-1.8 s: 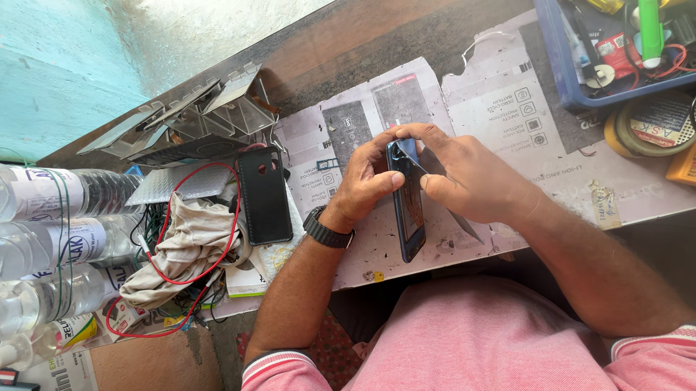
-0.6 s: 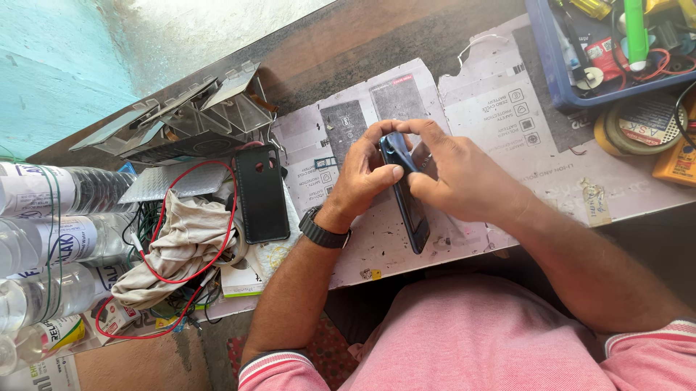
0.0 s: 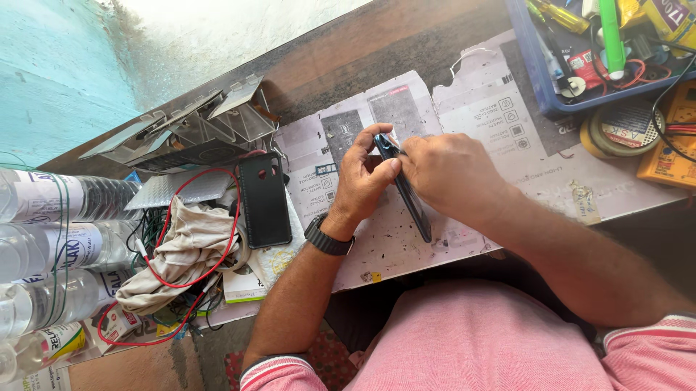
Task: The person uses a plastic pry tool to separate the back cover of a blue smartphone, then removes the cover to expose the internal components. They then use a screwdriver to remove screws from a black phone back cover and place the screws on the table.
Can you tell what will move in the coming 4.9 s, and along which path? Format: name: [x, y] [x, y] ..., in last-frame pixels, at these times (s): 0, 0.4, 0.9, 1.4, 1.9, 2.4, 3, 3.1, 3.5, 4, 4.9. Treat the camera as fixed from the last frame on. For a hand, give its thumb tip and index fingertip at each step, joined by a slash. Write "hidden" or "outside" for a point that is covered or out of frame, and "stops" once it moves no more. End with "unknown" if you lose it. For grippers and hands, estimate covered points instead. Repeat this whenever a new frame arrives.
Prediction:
blue smartphone body: [405, 190] [397, 186] [396, 185] [396, 182] [396, 169] [398, 169] [381, 164] stops
blue phone back cover with black inside: [408, 174] [408, 176] [407, 175] [407, 174] [402, 162] [399, 156] stops
thin pale blue-white screen panel: hidden outside outside outside [373, 190] [366, 169] [363, 212] [367, 217] [367, 218] [369, 220] [373, 220]
left hand: [396, 163]/[390, 128] [385, 162]/[383, 124] [381, 155]/[380, 122] [381, 155]/[377, 120] [381, 147]/[362, 116] [382, 150]/[369, 106] [401, 184]/[351, 114] [403, 186]/[349, 116] [409, 188]/[353, 114] [416, 189]/[356, 118] [419, 190]/[357, 119]
right hand: [403, 160]/[415, 162] [444, 148]/[439, 130] outside outside [412, 185]/[406, 166] [395, 164]/[405, 152] [415, 198]/[403, 188] [422, 198]/[407, 191] [417, 197]/[404, 188] [416, 201]/[405, 193] [422, 199]/[408, 192]

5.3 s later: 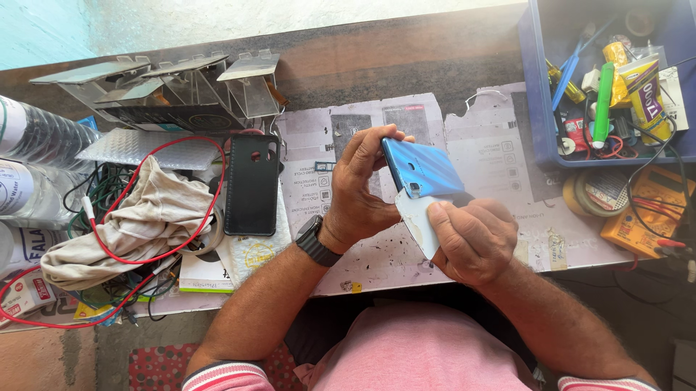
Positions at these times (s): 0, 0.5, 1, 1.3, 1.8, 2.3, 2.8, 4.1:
blue smartphone body: [412, 174] [414, 166] [410, 162] stops
blue phone back cover with black inside: [424, 171] [424, 164] [421, 159] [419, 158] stops
thin pale blue-white screen panel: [421, 223] [411, 198] [394, 193] [393, 192] [393, 192] [391, 185] [390, 180] [397, 183]
left hand: [434, 205]/[398, 125] [428, 195]/[403, 121] [415, 186]/[399, 119] [415, 185]/[397, 119] [417, 185]/[397, 118] [417, 180]/[399, 116] [421, 188]/[401, 117] [425, 179]/[398, 118]
right hand: [438, 216]/[431, 207] [418, 202]/[418, 186] [407, 192]/[401, 179] [409, 190]/[403, 178] [411, 189]/[403, 179] [412, 184]/[403, 174] [406, 191]/[399, 171] [415, 195]/[406, 177]

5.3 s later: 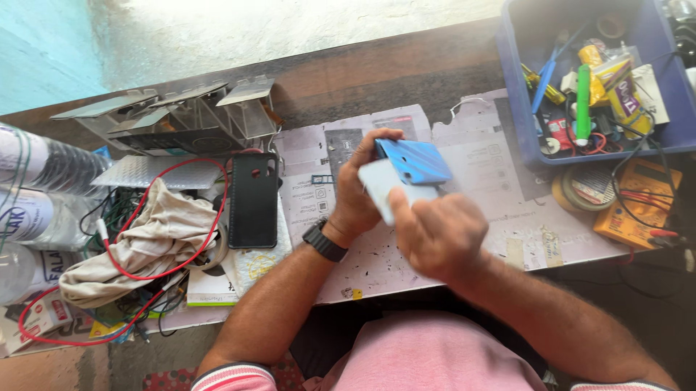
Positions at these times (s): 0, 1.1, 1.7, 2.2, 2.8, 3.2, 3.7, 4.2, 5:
blue smartphone body: [406, 164] [406, 181] [408, 183] [388, 196] [384, 193] [381, 198] [354, 188] [350, 176] [356, 171]
blue phone back cover with black inside: [416, 162] [420, 164] [436, 156] [440, 175] [453, 176] [494, 166] [427, 224] [424, 230] [422, 216]
thin pale blue-white screen panel: [391, 190] [574, 111] stops
left hand: [417, 188]/[396, 134] [397, 191]/[392, 128] [399, 193]/[398, 133] [369, 172]/[403, 137] [365, 159]/[405, 155] [369, 161]/[393, 167] [356, 156]/[352, 143] [351, 146]/[338, 126] [391, 185]/[381, 166]
right hand: [402, 206]/[391, 191] [428, 182]/[420, 152] [426, 154]/[435, 160] [437, 147]/[437, 162] [453, 149]/[445, 161] [505, 136]/[490, 134] [436, 201]/[430, 182] [436, 208]/[440, 177] [441, 205]/[446, 183]

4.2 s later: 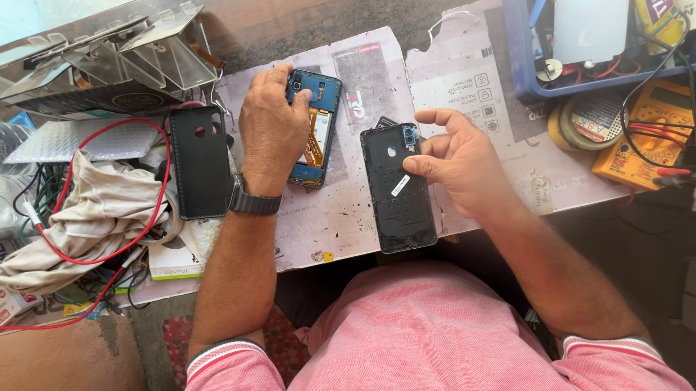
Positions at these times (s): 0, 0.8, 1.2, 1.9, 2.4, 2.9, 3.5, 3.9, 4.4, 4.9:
blue phone back cover with black inside: [398, 188] [393, 178] [389, 172] [360, 198] [400, 177] [390, 175] [385, 176] stops
blue toothbrush: [536, 13] [536, 13] [536, 13] [536, 13] [536, 13] outside outside stops
yellow screwdriver: hidden hidden hidden hidden hidden outside outside outside outside [584, 26]
left hand: [306, 91]/[287, 66] [347, 142]/[335, 117] [388, 214]/[349, 134] [353, 231]/[344, 163] [392, 214]/[375, 162] [389, 216]/[367, 166] [384, 218]/[364, 168] [384, 219]/[362, 167] [394, 214]/[370, 165] [399, 216]/[374, 172]
right hand: [410, 161]/[416, 120] [413, 160]/[420, 129] [408, 168]/[403, 143] [467, 135]/[471, 112] [607, 30]/[598, 15] outside outside outside outside outside

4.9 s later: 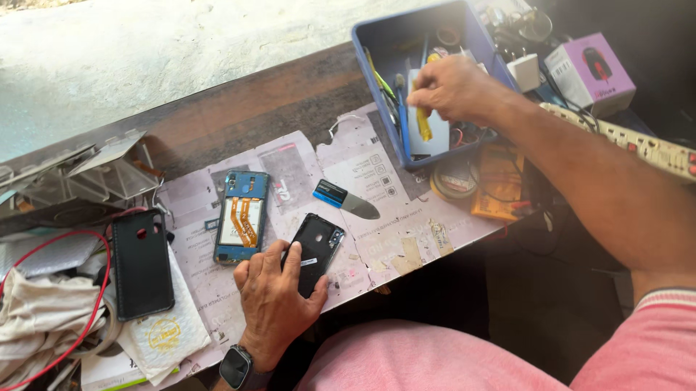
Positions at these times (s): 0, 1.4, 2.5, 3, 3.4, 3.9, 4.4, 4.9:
yellow and purple glue tube: [467, 98] [467, 98] hidden [470, 74] [410, 60] [390, 85] stops
yellow screwdriver: [422, 118] [419, 218] [394, 136] stops
dark metal tweezers: hidden hidden hidden [435, 47] [441, 61] [449, 80] [459, 95] [448, 68]
left hand: [325, 279]/[296, 244] [320, 282]/[289, 244] [317, 279]/[287, 244] [310, 296]/[281, 260] [308, 295]/[278, 258] [307, 302]/[277, 263] [305, 297]/[275, 260] [312, 285]/[283, 248]
right hand: [410, 99]/[414, 100] [406, 214]/[410, 196] [432, 77]/[436, 74] [451, 74]/[467, 52] [410, 57]/[420, 48] [467, 94]/[463, 89] [465, 105]/[463, 94] [449, 86]/[455, 83]

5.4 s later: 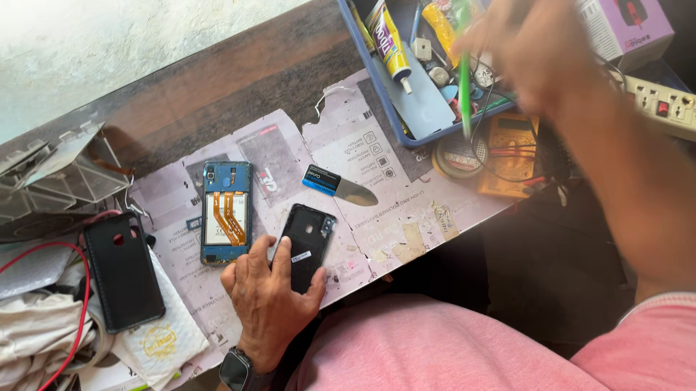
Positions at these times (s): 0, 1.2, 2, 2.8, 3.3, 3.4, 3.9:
thin pale blue-white screen panel: [414, 90] [414, 90] [469, 33] [452, 28] [452, 28] [452, 28] [472, 37]
green stick tool: [464, 74] [365, 196] stops
dark metal tweezers: hidden [397, 68] hidden hidden [415, 14] [422, 7] [421, 4]
left hand: [320, 271]/[283, 240] [316, 268]/[276, 238] [315, 270]/[275, 236] [313, 269]/[275, 235] [306, 279]/[268, 242] [307, 283]/[267, 246] [309, 285]/[270, 251]
right hand: [445, 66]/[453, 65] [407, 99]/[434, 80] [481, 18]/[493, 28] [399, 96]/[413, 92] [420, 64]/[439, 65] [420, 46]/[438, 53] [408, 21]/[410, 33]

